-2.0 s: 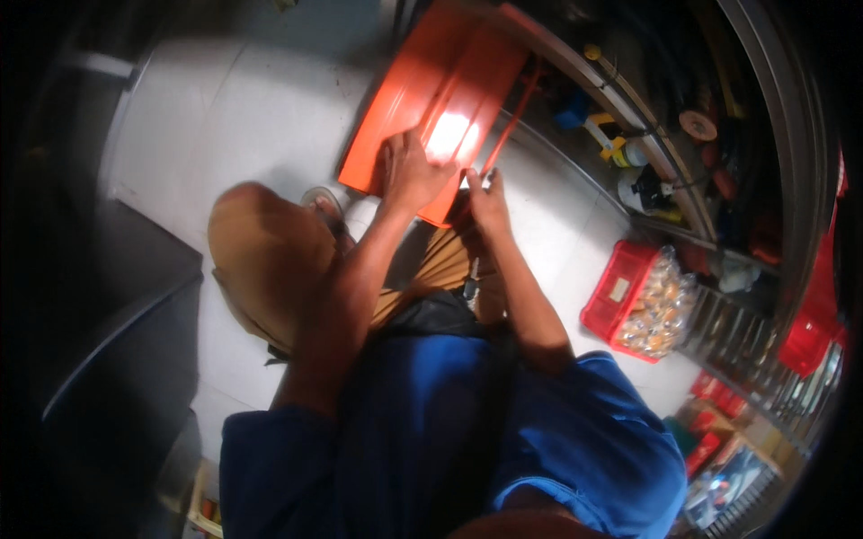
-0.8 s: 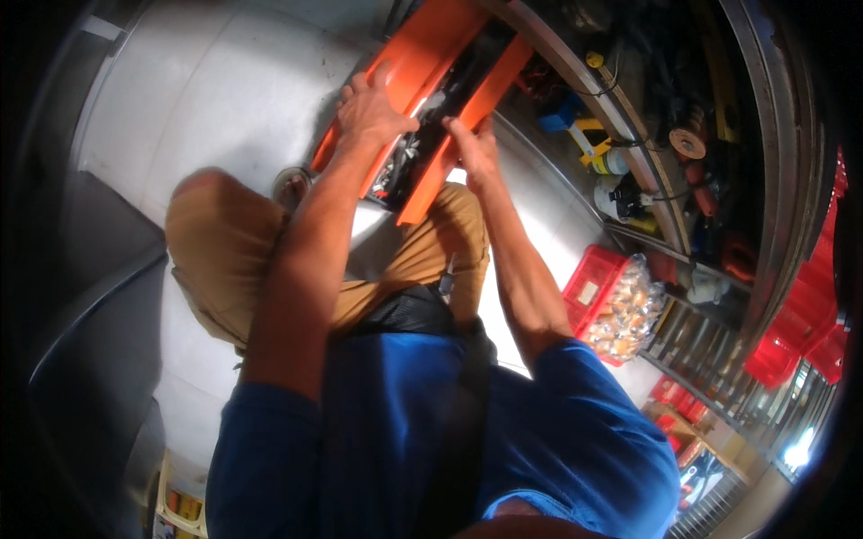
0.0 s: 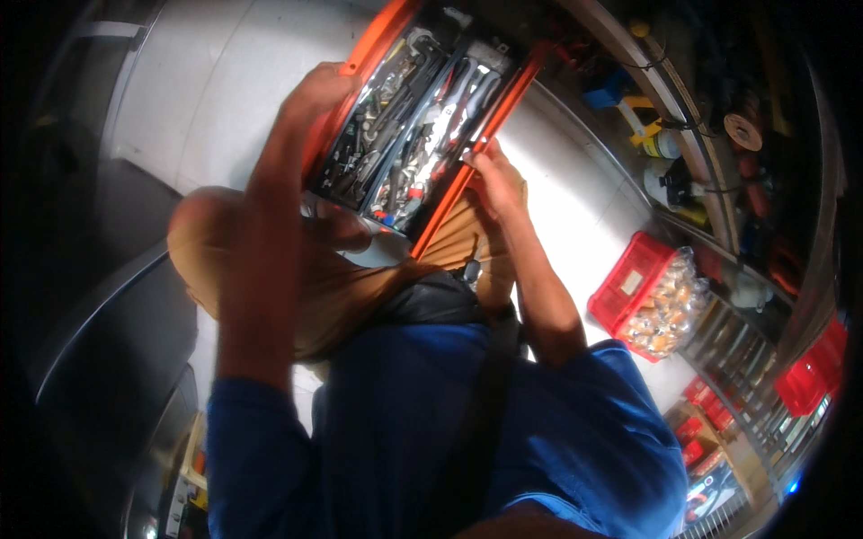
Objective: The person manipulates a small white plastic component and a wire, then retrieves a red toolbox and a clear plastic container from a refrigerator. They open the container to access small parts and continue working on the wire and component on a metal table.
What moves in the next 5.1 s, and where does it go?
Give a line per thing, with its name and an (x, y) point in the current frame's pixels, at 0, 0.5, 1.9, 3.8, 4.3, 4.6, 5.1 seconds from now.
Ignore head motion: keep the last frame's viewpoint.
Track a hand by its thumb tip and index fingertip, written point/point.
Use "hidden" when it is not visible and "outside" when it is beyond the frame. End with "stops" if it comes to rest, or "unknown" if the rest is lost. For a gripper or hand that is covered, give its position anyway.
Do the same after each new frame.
orange-red metal toolbox: (415, 128) (411, 128) (406, 142) (420, 177) (435, 144) (412, 149) (403, 147)
left hand: (360, 84)/(361, 80) (348, 78)/(333, 75) (297, 53)/(294, 50) (274, 62)/(266, 60) (277, 59)/(269, 49) (279, 59)/(273, 52) (263, 91)/(257, 77)
right hand: (467, 155)/(475, 130) (473, 155)/(481, 174) (499, 167)/(495, 173) (555, 209)/(548, 210) (549, 213)/(544, 219) (558, 217)/(554, 209) (564, 208)/(561, 206)

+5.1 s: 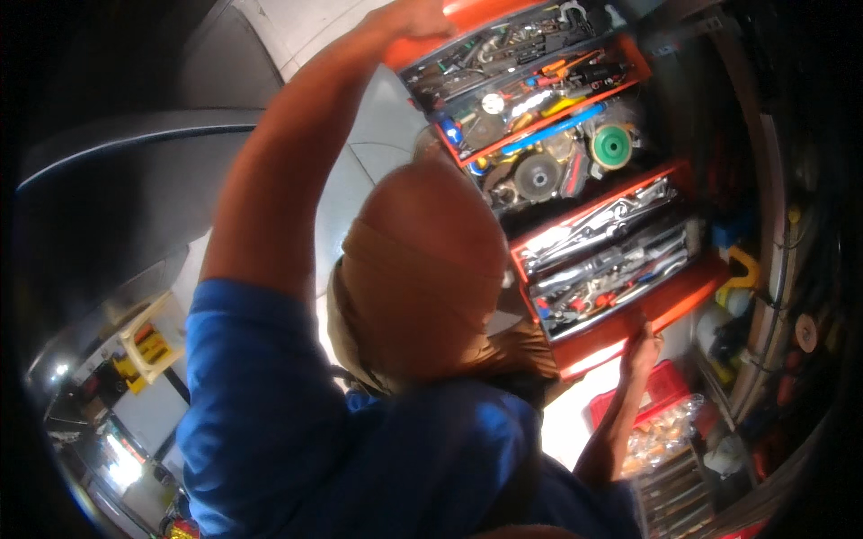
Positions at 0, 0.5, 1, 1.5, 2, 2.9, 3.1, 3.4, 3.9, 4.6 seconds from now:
orange-red metal toolbox: (560, 182) (577, 155) (594, 147) (595, 164) (598, 259) (627, 312) (649, 292) (703, 306) (612, 192) (694, 187)
left hand: (453, 31)/(450, 14) (448, 29)/(442, 8) (448, 29)/outside (454, 29)/(457, 19) (453, 44)/(468, 37) (512, 117)/(532, 85) (518, 161)/(533, 140) (566, 242)/(602, 199) (542, 101)/(532, 104) (625, 108)/(613, 110)
right hand: (644, 317)/(642, 314) (643, 319)/(640, 322) (637, 319)/(637, 324) (638, 318)/(637, 330) (643, 297)/(640, 306) (638, 277)/(630, 289) (625, 264)/(615, 267) (614, 272)/(614, 260) (636, 220)/(620, 210) (677, 204)/(662, 197)

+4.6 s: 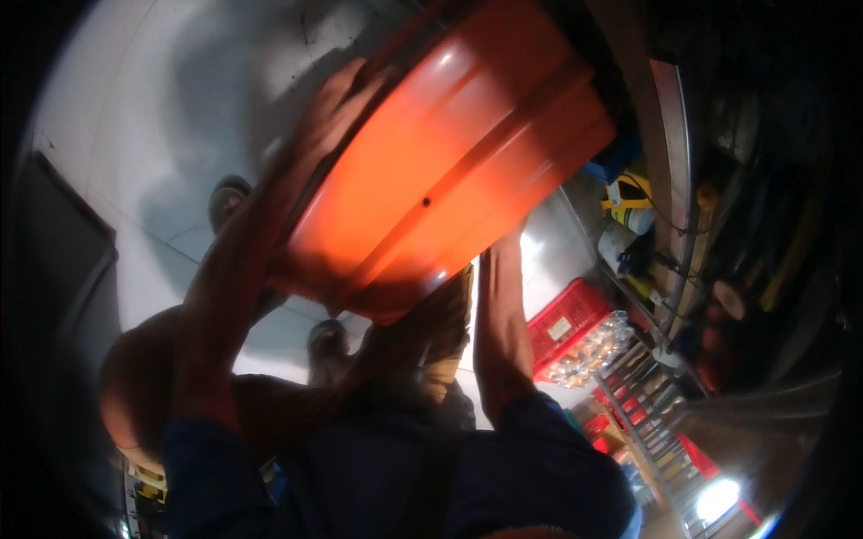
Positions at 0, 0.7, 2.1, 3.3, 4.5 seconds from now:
orange-red metal toolbox: (438, 182) (460, 147) (532, 75) (563, 71) (563, 71)
left hand: (382, 73)/(375, 76) (303, 125)/(312, 130) outside (608, 177)/(598, 116) (254, 510)/(225, 470)
right hand: (512, 141)/(495, 135) (471, 175)/(453, 168) (576, 108)/(548, 99) (532, 129)/(526, 134) (419, 448)/(413, 438)

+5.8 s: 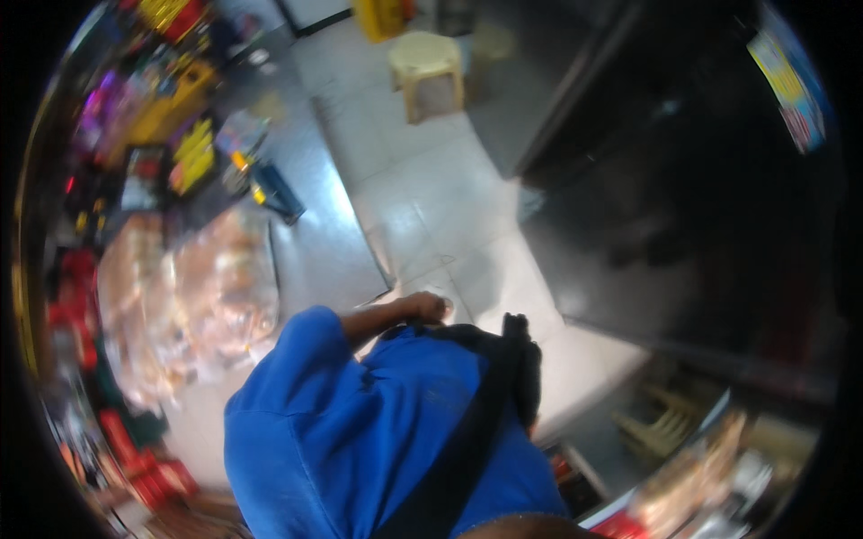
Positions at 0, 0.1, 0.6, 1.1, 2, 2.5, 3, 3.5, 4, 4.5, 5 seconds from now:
left hand: (444, 326)/(439, 319) (441, 326)/(436, 321) (378, 237)/(367, 228) (359, 197)/(327, 187) (308, 150)/(285, 169) (307, 148)/(287, 168) (304, 146)/(287, 171) (302, 119)/(293, 144) (314, 68)/(320, 78) (351, 27)/(358, 38) (359, 73)/(364, 79)
right hand: (526, 393)/(525, 389) (536, 386)/(536, 384) (568, 259)/(567, 260) (484, 169)/(486, 170) (403, 89)/(406, 92) (342, 91)/(350, 97) (394, 51)/(401, 55) (380, 54)/(378, 59) (367, 50)/(371, 53) (415, 71)/(420, 77) outside

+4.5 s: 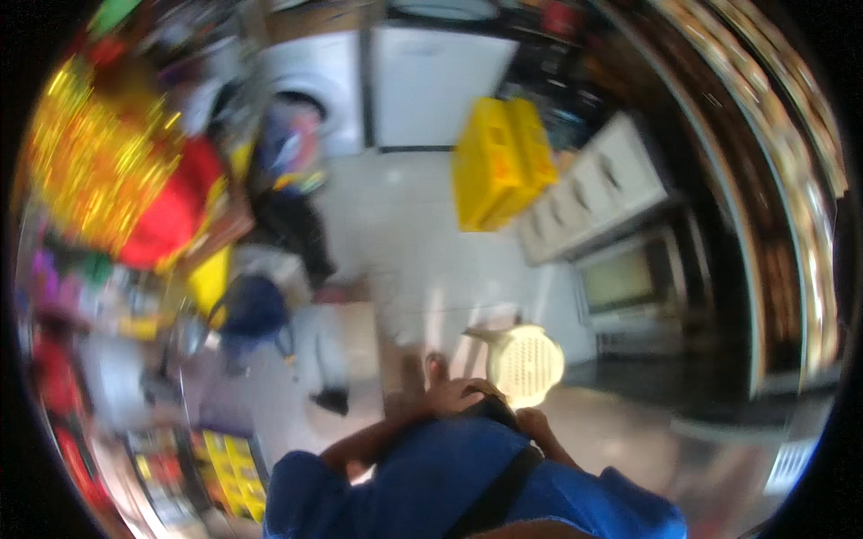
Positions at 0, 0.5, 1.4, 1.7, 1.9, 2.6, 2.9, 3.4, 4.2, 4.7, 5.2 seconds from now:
refrigerator door: (735, 485) (735, 485) outside outside outside hidden hidden hidden hidden hidden hidden
left hand: (480, 394)/(476, 385) (460, 431)/(459, 422) (506, 400)/(502, 392) (485, 425)/(487, 421) (501, 434)/(500, 430) unknown
right hand: (515, 411)/(516, 412) (682, 454)/(686, 449) outside outside outside outside (787, 434)/(792, 449) unknown

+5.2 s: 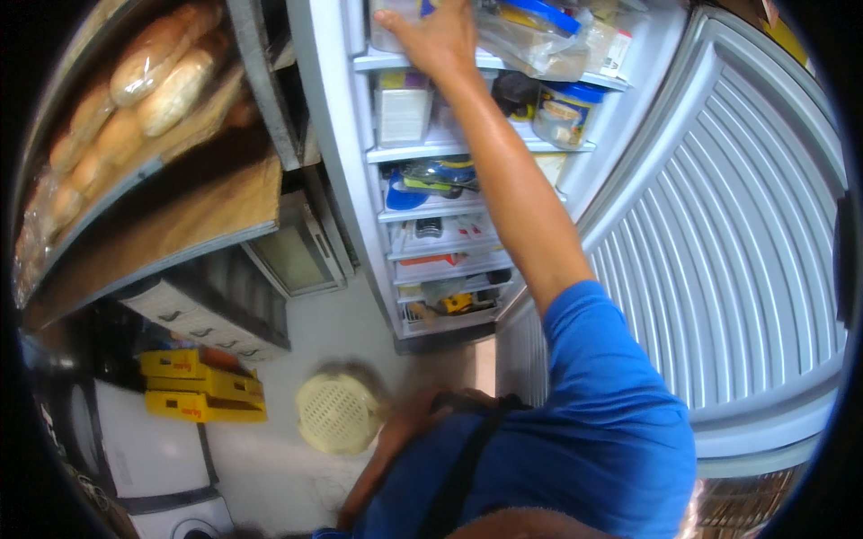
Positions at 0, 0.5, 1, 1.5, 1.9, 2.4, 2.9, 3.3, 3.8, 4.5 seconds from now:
translucent tub with yellow label: (407, 19) (410, 39) (410, 39) hidden hidden hidden hidden hidden hidden hidden
long clear plastic parts container: (448, 116) (448, 116) (490, 98) (502, 223) (459, 295) (443, 389) (422, 381) (427, 383) (434, 390) (427, 396)
left hand: (449, 410)/(444, 391) (448, 412)/(443, 391) (445, 332)/(443, 312) (449, 180)/(509, 177) (419, 257)/(468, 251) (422, 347)/(460, 349) (387, 354)/(435, 351) (426, 368)/(434, 345) (436, 377)/(434, 346) (390, 361)/(435, 355)
right hand: (388, 14)/outside (447, 98)/(507, 83) (455, 97)/(521, 80) (470, 334)/(563, 280) (492, 388)/(519, 319) (451, 298)/(444, 282) (441, 316)/(439, 315) (446, 301)/(453, 320) (455, 300)/(457, 316) (449, 323)/(450, 337)

